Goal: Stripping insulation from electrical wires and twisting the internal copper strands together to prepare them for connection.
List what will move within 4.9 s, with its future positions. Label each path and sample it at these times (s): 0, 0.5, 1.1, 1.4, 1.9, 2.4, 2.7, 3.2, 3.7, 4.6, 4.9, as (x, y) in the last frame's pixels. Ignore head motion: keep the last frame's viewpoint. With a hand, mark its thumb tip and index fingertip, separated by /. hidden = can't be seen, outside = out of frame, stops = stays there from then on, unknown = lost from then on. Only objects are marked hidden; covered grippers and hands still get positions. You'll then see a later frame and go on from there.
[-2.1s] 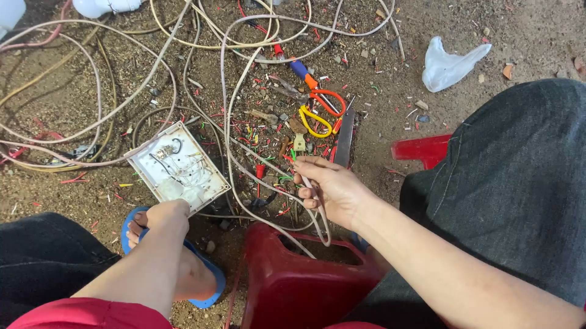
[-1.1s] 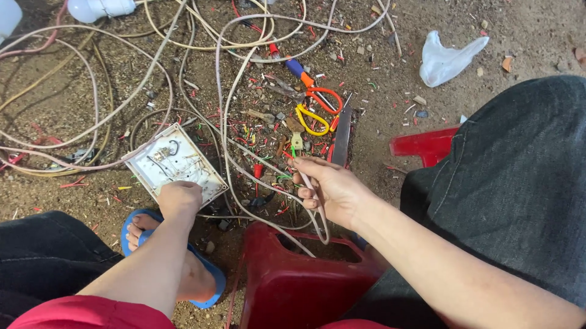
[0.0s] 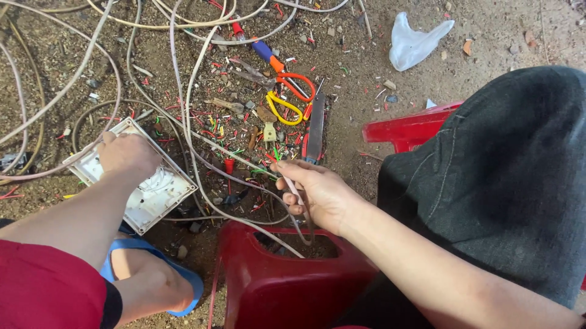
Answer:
pale pink cable with red and green cores: (299, 199) (298, 198) (301, 199) (295, 210) (315, 231) (317, 225) (305, 222) (301, 219) (302, 216) (305, 211) (305, 208)
small translucent plastic piece: (117, 228) (117, 228) (117, 228) (117, 228) (117, 228) (117, 228) (117, 228) (117, 228) (117, 228) (103, 213) (102, 213)
left hand: (150, 156)/(137, 162) (148, 152)/(133, 156) (136, 136)/(108, 147) (96, 60)/(97, 70) (287, 169)/(279, 165) (161, 216)/(157, 220) (172, 222)/(157, 208) (195, 222)/(182, 211) (173, 230)/(161, 217) (146, 215)/(129, 206) (140, 218)/(126, 216)
right hand: (282, 164)/(274, 168) (282, 165)/(274, 167) (284, 165)/(276, 167) (277, 168)/(268, 169) (293, 156)/(299, 177) (293, 161)/(296, 174) (274, 160)/(279, 172) (266, 166)/(268, 172) (268, 163)/(274, 172) (273, 158)/(278, 168) (273, 157)/(277, 167)

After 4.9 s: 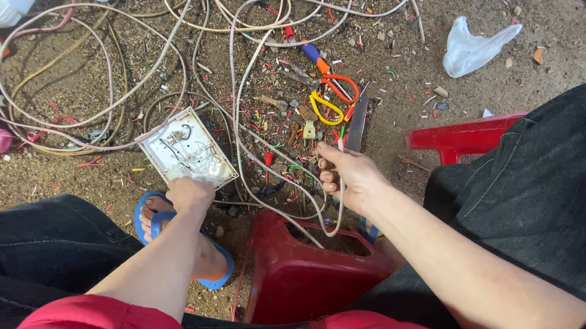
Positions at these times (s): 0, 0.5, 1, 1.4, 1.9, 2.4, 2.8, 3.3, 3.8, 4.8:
pale pink cable with red and green cores: (342, 192) (342, 192) (341, 192) (342, 192) (341, 189) (345, 193) (353, 194) (354, 202) (376, 192) (418, 166)
small brass terminal: hidden hidden hidden hidden hidden (315, 151) (266, 122) (272, 108) (321, 167) (261, 133)
small translucent plastic piece: (176, 175) (147, 176) (179, 183) stops
left hand: (201, 186)/(191, 184) (178, 184)/(157, 187) (219, 196)/(207, 188) (213, 193)/(198, 191) (277, 143)/(286, 152) (310, 152)/(308, 146) (263, 122)/(261, 113) (265, 110)/(262, 93) (319, 164)/(318, 164) (254, 134)/(261, 132)
right hand: (318, 141)/(321, 151) (319, 140)/(318, 150) (317, 142)/(321, 151) (318, 143)/(321, 151) (317, 140)/(324, 148) (321, 140)/(324, 144) (355, 120)/(346, 128) (348, 123)/(330, 129) (386, 109)/(386, 116) outside

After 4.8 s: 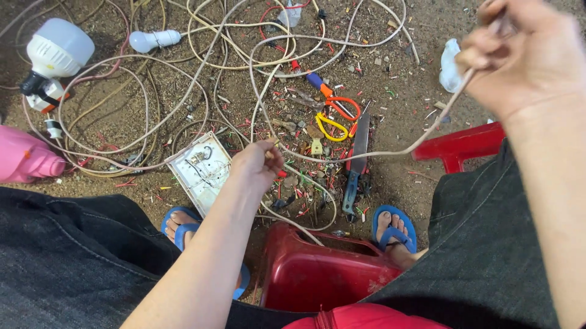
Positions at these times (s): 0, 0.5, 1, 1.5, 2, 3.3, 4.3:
pale pink cable with red and green cores: (403, 152) (374, 147) (375, 132) (343, 158) (330, 157) (308, 151) (313, 149)
small brass terminal: (274, 142) hidden hidden hidden hidden (279, 113) (279, 107)
left hand: (268, 143)/(274, 141) (279, 134)/(299, 169) (292, 133)/(313, 145) (218, 107)/(243, 118) (204, 120)/(195, 132) (269, 109)/(276, 105) (268, 101)/(272, 95)
right hand: outside outside outside (450, 75)/(448, 61) (426, 87)/(423, 73) (299, 129)/(293, 122) (305, 124)/(301, 118)

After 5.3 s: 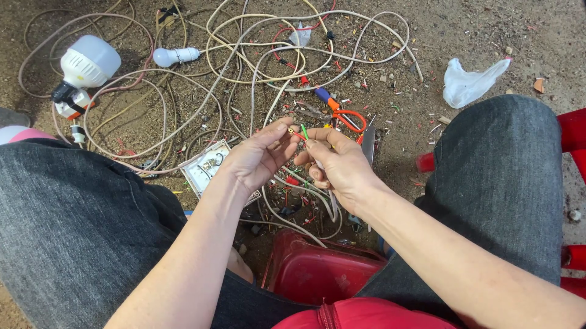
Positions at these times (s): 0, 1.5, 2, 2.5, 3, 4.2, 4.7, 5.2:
small brass terminal: (293, 129) (301, 134) (291, 138) (293, 143) stops
left hand: (284, 124)/(289, 118) (297, 130)/(300, 130) (279, 138)/(284, 138) (285, 141)/(295, 134) (286, 139)/(297, 132) (289, 135)/(293, 134) stops
right hand: (310, 140)/(307, 136) (315, 144)/(313, 137) (310, 147)/(308, 143) (310, 155)/(309, 152) stops

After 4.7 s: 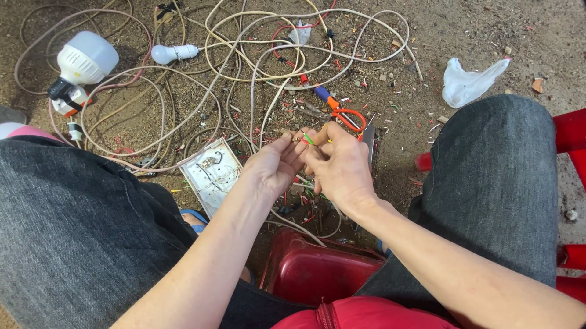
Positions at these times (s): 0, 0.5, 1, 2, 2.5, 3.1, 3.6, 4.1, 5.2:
pale pink cable with red and green cores: (317, 151) (316, 152) (322, 144) (327, 155) (357, 163) (363, 172) (355, 166) (332, 166) (350, 181)
left hand: (288, 133)/(293, 131) (288, 135)/(291, 132) (299, 129)/(304, 132) (294, 126)/(297, 140) (322, 127)/(317, 129) (328, 135)/(324, 129) (324, 135)/(318, 146) (311, 160)/(312, 169) (323, 175)/(325, 171)
right hand: (310, 154)/(308, 148) (309, 153)/(307, 149) (320, 143)/(320, 139) (311, 135)/(315, 138) (333, 126)/(337, 130) (334, 134)/(341, 136) (329, 138)/(333, 137) (323, 162)/(323, 167) (337, 179)/(344, 183)

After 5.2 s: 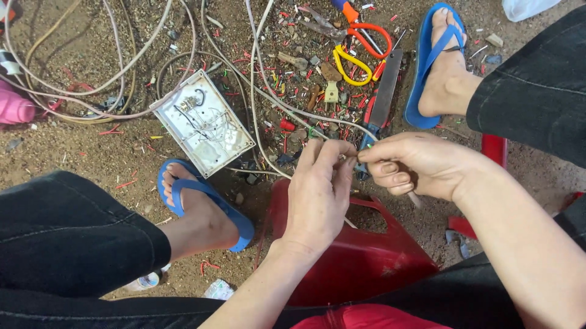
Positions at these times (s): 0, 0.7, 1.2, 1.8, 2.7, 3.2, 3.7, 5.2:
pale pink cable with red and green cores: (389, 169) (360, 168) (361, 167) (372, 170) (367, 161) (381, 179) (381, 177) (373, 171)
left hand: (349, 161)/(352, 155) (338, 173)/(342, 178) (338, 171)/(337, 173) (335, 159)/(337, 164) (341, 160)/(336, 158) (340, 164)/(344, 156) (339, 161)/(341, 158) (335, 150)/(329, 157)
right hand: (365, 157)/(376, 166) (351, 175)/(348, 174) (351, 166)/(350, 172) (347, 159)/(348, 168) (348, 159)/(347, 167) (355, 154)/(370, 158) (355, 154)/(367, 156) (341, 163)/(345, 162)

